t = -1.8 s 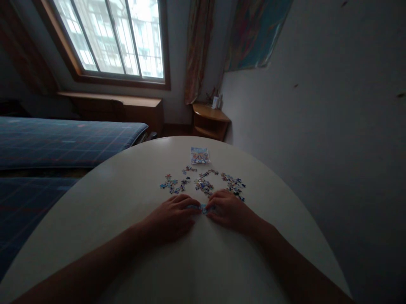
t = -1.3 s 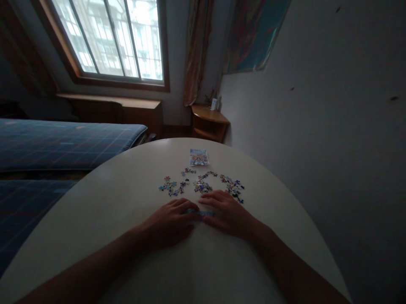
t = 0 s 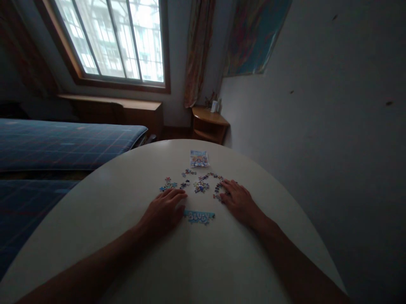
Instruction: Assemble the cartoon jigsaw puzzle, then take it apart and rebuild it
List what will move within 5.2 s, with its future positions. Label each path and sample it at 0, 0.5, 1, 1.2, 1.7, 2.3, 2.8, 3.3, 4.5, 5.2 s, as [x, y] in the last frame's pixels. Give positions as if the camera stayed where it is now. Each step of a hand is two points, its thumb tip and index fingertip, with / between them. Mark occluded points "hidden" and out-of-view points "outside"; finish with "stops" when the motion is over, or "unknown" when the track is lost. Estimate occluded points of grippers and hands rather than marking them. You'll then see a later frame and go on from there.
small blue puzzle piece: hidden hidden hidden hidden hidden hidden hidden [177, 188] [197, 218] [199, 224]
left hand: [181, 204]/[187, 197] [179, 200]/[184, 195] [172, 194]/[175, 187] [171, 193]/[173, 183] [174, 193]/[177, 188] [173, 193]/[177, 192] [175, 193]/[179, 191] [176, 192]/[180, 188] [191, 216]/[197, 212] [195, 226]/[199, 223]
right hand: [221, 194]/[220, 184] [221, 194]/[219, 185] [221, 194]/[216, 187] [221, 193]/[218, 185] [221, 194]/[220, 185] [222, 192]/[221, 186] [223, 190]/[225, 181] [224, 190]/[226, 182] [205, 228]/[206, 224] [204, 228]/[202, 225]

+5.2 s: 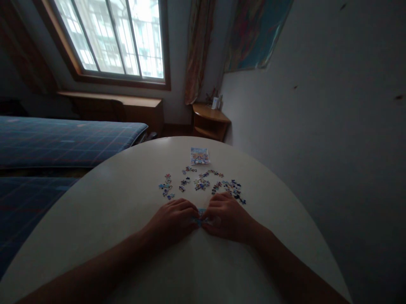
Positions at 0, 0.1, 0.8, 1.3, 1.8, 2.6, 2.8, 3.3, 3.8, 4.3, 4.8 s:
small light blue puzzle piece: hidden hidden hidden hidden hidden hidden hidden [223, 196] [220, 190] [198, 205] [196, 211]
left hand: [196, 223]/[199, 220] [196, 223]/[200, 221] [196, 226]/[199, 225] [196, 225]/[199, 225] [196, 225]/[200, 223] [194, 224]/[201, 218] [193, 224]/[200, 218] [194, 225]/[201, 219] [193, 224]/[203, 215] [190, 207]/[194, 204] [186, 213]/[193, 212]
right hand: [204, 225]/[202, 222] [203, 225]/[202, 223] [227, 184]/[226, 180] [227, 184]/[228, 182] [227, 184]/[226, 181] [223, 185]/[222, 181] [224, 187]/[223, 183] [224, 189]/[223, 186] [223, 191]/[222, 189] [204, 205]/[203, 205] [204, 218]/[200, 209]

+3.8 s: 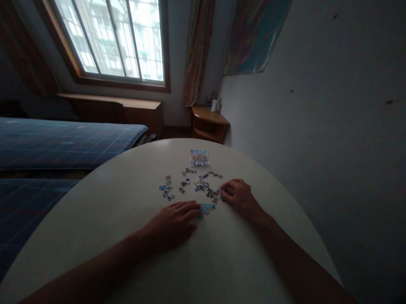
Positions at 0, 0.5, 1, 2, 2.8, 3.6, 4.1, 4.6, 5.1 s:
small light blue puzzle piece: [219, 192] [198, 206] [195, 212] [194, 215] hidden hidden hidden hidden hidden
small multicolored puzzle piece: [184, 174] [184, 174] [184, 174] [184, 174] hidden [181, 172] [194, 194] [196, 203] [203, 214]
left hand: [193, 225]/[203, 216] [190, 208]/[194, 205] [186, 214]/[193, 213] [186, 216]/[191, 219] [184, 175]/[180, 171] [178, 173]/[179, 172] [190, 190]/[191, 192] [190, 204]/[195, 204] [194, 217]/[201, 213]
right hand: [223, 192]/[221, 190] [204, 206]/[203, 206] [204, 219]/[200, 210] [201, 222]/[198, 221] [210, 210]/[203, 204] [222, 188]/[220, 180] [210, 197]/[207, 189] [205, 206]/[202, 200] [209, 216]/[205, 213]

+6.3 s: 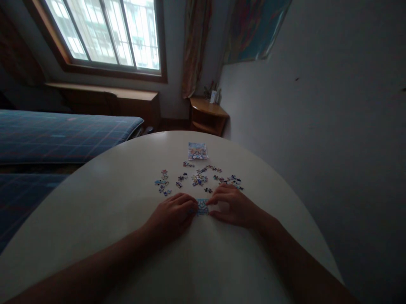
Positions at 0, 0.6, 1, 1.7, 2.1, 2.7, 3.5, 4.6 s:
left hand: [193, 212]/[199, 212] [193, 218]/[204, 213] [193, 219]/[205, 213] [193, 216]/[203, 214] [189, 209]/[193, 209] [157, 186]/[157, 187] [155, 182]/[158, 182] [171, 188]/[171, 187]
right hand: [211, 214]/[207, 208] [212, 210]/[208, 209] [212, 213]/[206, 213] [212, 215]/[205, 216] [219, 204]/[215, 205] [213, 202]/[211, 202] stops

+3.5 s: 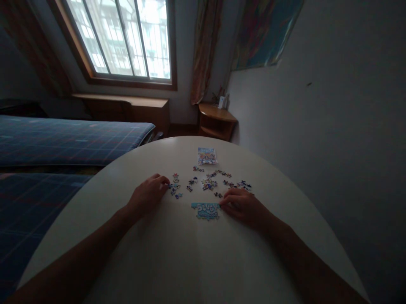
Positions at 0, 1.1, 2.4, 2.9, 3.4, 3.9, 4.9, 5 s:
small blue patterned puzzle piece: [178, 196] [180, 195] [204, 209] [208, 209] hidden hidden hidden hidden
left hand: [167, 185]/[169, 185] [182, 191]/[181, 191] [193, 219]/[201, 218] [203, 215]/[205, 206] [195, 210]/[194, 210] [193, 211]/[193, 212] [194, 209]/[197, 208] [193, 208]/[196, 207]
right hand: [223, 206]/[221, 206] [222, 206]/[220, 206] [204, 215]/[203, 211] [211, 212]/[209, 210] [211, 217]/[204, 210] stops

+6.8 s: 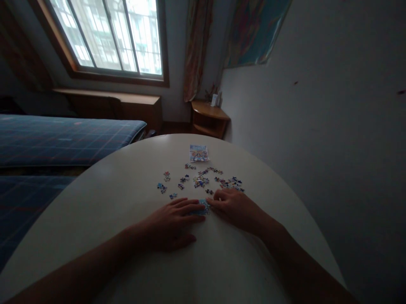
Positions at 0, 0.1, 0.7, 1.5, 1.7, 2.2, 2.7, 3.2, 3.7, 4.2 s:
left hand: [192, 240]/[207, 221] [192, 240]/[207, 220] [192, 239]/[207, 220] [191, 238]/[207, 221] [192, 233]/[206, 218] [189, 221]/[200, 215] stops
right hand: [213, 208]/[207, 203] [213, 210]/[206, 200] [215, 206]/[210, 203] [222, 204]/[213, 204] [236, 186]/[229, 183] [236, 183]/[231, 180] [240, 182]/[231, 177] [238, 181]/[232, 178] [230, 185]/[231, 182] [231, 184]/[230, 181]

